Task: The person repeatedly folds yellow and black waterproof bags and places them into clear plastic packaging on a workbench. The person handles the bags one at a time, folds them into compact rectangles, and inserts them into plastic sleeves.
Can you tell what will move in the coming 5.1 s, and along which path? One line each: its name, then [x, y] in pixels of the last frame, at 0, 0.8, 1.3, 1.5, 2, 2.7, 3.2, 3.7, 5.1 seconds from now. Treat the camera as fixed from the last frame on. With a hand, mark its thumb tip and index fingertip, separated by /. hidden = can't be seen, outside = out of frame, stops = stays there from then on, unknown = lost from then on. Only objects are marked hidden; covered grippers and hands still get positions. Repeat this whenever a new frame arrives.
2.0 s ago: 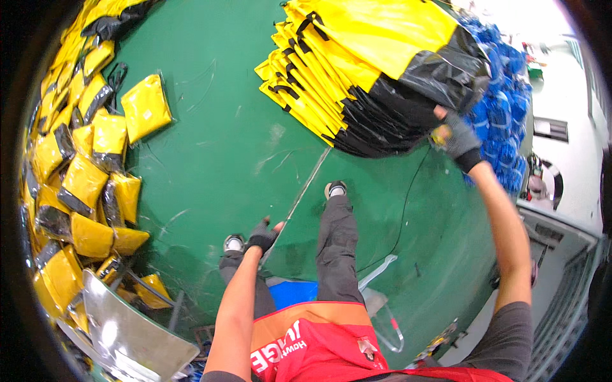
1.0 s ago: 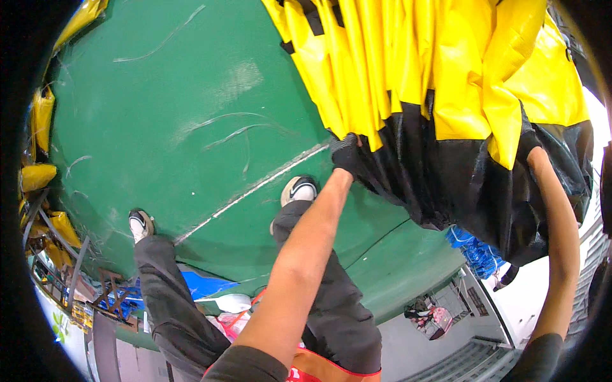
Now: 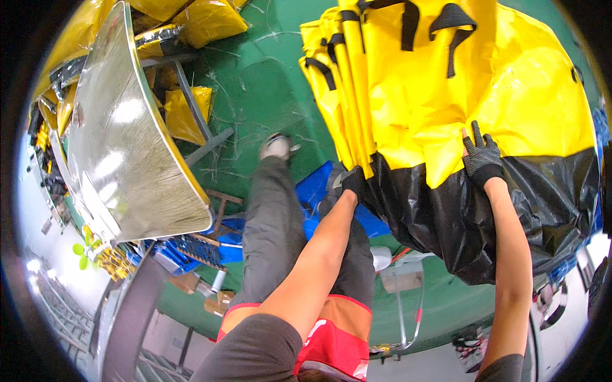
stack of yellow and black bags: [454, 138] [456, 133] [445, 152] [438, 149] [306, 218] stops
yellow and black waterproof bag: hidden hidden [456, 161] [451, 153] [371, 176] [142, 166] [123, 191] [147, 167] [112, 201]
left hand: [359, 165]/[362, 162] [354, 221]/[351, 219] [339, 96]/[339, 63] [335, 30]/outside [101, 240]/[91, 188] [114, 250]/[108, 239] [163, 251]/[159, 233] [114, 221]/[104, 208] [85, 202]/[78, 203]
right hand: [464, 152]/[464, 131] [408, 164]/[415, 146] [442, 243]/[453, 238] [442, 238]/[452, 233] [444, 248]/[460, 249] [215, 197]/[225, 188] [138, 147]/[151, 134] [131, 127]/[151, 104] [86, 169]/[76, 151]

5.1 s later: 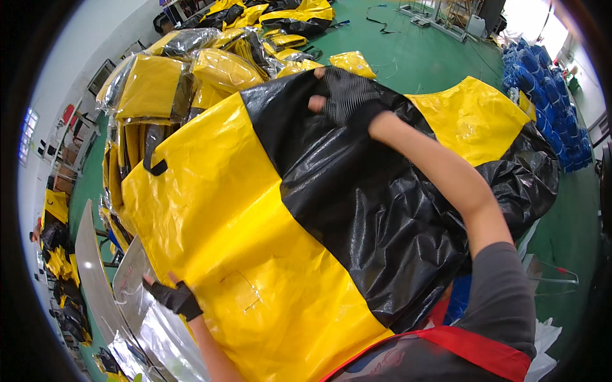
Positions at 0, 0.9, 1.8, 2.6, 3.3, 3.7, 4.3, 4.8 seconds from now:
yellow and black waterproof bag: [292, 224] [280, 231] [318, 291] [333, 262] [321, 286] [324, 300] [332, 285] [298, 294]
left hand: [173, 269]/[152, 268] [330, 256]/[315, 219] [155, 333]/[146, 328] [251, 226]/[242, 226] [221, 359]/[200, 352] outside/[271, 377] [363, 290]/[375, 263] outside/[214, 356]
right hand: [318, 108]/[322, 76] [279, 80]/[268, 59] [424, 266]/[407, 258] [414, 131]/[416, 125] [379, 209]/[366, 170] [403, 316]/[388, 286] [389, 278]/[387, 262] [340, 212]/[354, 197]

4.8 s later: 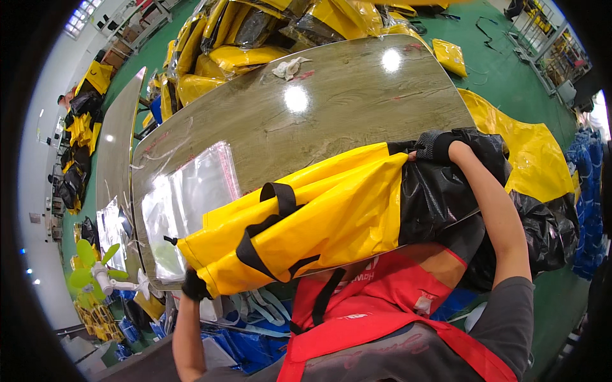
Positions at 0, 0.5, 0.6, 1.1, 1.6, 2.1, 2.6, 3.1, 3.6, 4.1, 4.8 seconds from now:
yellow and black waterproof bag: [344, 210] [343, 206] [351, 204] [368, 199] [373, 193] [346, 204] [313, 211] [343, 209] [360, 199] [365, 199] [376, 162]
left hand: [203, 278]/[217, 245] [217, 227]/[213, 232] [219, 222]/[201, 223] [362, 211]/[355, 171] [426, 196]/[416, 156] [409, 210]/[407, 178] [212, 222]/[208, 216] [302, 211]/[285, 171] [397, 189]/[405, 151] [384, 175]/[402, 153] [340, 187]/[331, 168]
right hand: [409, 158]/[422, 154] [403, 154]/[422, 151] [404, 153]/[423, 149] [446, 156]/[461, 151] [472, 158]/[482, 148] [393, 214]/[411, 178] [310, 245]/[306, 195] [304, 223]/[304, 195] [325, 231]/[322, 216] [375, 210]/[387, 177] [420, 170]/[413, 166]

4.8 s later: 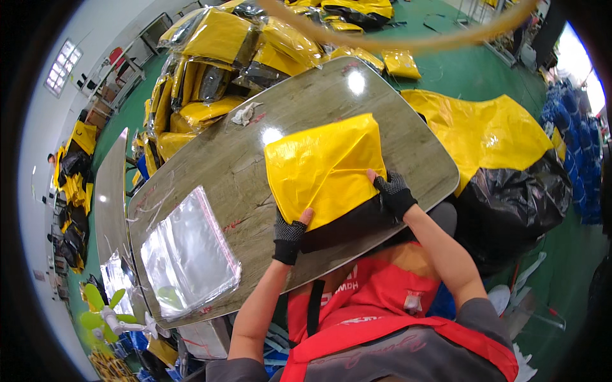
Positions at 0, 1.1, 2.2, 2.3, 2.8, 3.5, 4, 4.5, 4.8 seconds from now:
yellow and black waterproof bag: [330, 180] [347, 187] [302, 286] [299, 286] [300, 287] [306, 287] [324, 289] [337, 291] [329, 288]
clear plastic sleeve: hidden [190, 258] [232, 217] [233, 214] [244, 212] [251, 202] [297, 215] [312, 202] [310, 212]
left hand: [303, 209]/[294, 195] [211, 246]/[202, 235] [272, 279]/[269, 255] [273, 278]/[270, 255] [274, 285]/[255, 260] [264, 285]/[248, 267] [290, 318]/[290, 290] [295, 286]/[296, 280] [269, 266]/[281, 261]
right hand: [371, 176]/[367, 175] [387, 192]/[383, 177] [318, 218]/[323, 215] [305, 202]/[313, 203] [297, 202]/[298, 202] [326, 226]/[331, 219] [372, 277]/[376, 262] [371, 298]/[368, 272] [380, 288]/[374, 284]

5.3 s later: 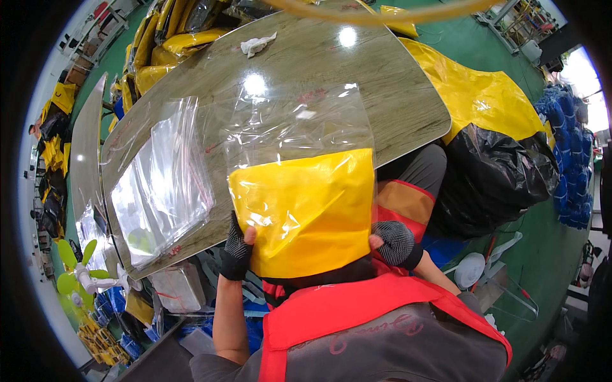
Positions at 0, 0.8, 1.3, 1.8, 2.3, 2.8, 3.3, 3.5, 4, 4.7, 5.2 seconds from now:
yellow and black waterproof bag: [306, 218] [315, 225] [309, 226] [304, 162] [324, 172] [345, 100] [345, 101] [345, 132] [385, 132] [358, 80] [362, 96]
clear plastic sleeve: [301, 162] [298, 171] [298, 191] [280, 149] [296, 158] [321, 76] [317, 77] [323, 122] [342, 115] [330, 57] [361, 100]
left hand: [252, 228]/[256, 208] [271, 231]/[276, 217] [269, 251]/[282, 240] [314, 224]/[310, 211] [325, 187]/[337, 133] [248, 115]/[251, 101] [328, 181]/[326, 175] [342, 155]/[320, 89] [418, 163]/[406, 103] [369, 244]/[363, 228] [306, 125]/[279, 71]
right hand: [370, 235]/[370, 239] [365, 190]/[358, 178] [354, 228]/[351, 221] [375, 223]/[385, 161] [353, 212]/[352, 169] [416, 139]/[418, 119] [411, 136]/[412, 114] [390, 169]/[392, 137] [413, 163]/[411, 141] [434, 108]/[432, 83] [470, 112]/[466, 74]

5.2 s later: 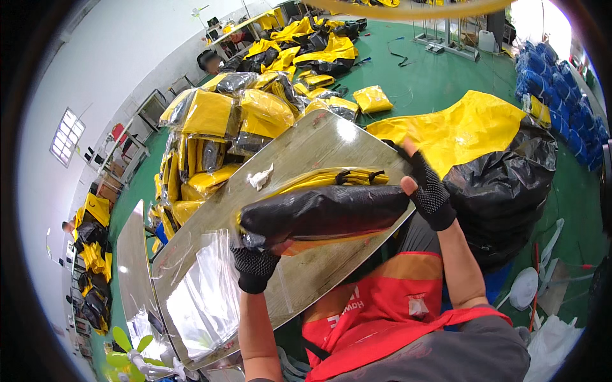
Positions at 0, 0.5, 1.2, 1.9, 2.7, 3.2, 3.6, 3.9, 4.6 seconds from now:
yellow and black waterproof bag: [320, 212] [310, 226] [294, 205] [291, 199] [314, 221] [318, 219] [347, 280] [339, 296] [332, 289]
clear plastic sleeve: [320, 215] [310, 229] [293, 206] [289, 199] [312, 223] [306, 223] [346, 264] [336, 280] [323, 277]
left hand: [296, 241]/[269, 210] [224, 239]/[234, 219] [341, 225]/[340, 207] [341, 223]/[343, 204] [343, 263]/[300, 237] [298, 261]/[283, 246] [323, 296]/[319, 276] [295, 297]/[297, 281] [333, 335]/[322, 316]
right hand: [397, 184]/[394, 149] [360, 180]/[351, 185] [333, 148]/[329, 161] [324, 150]/[319, 161] [382, 228]/[386, 221] [358, 220]/[351, 221] [415, 285]/[404, 281] [379, 266]/[378, 244] [383, 305]/[386, 271]

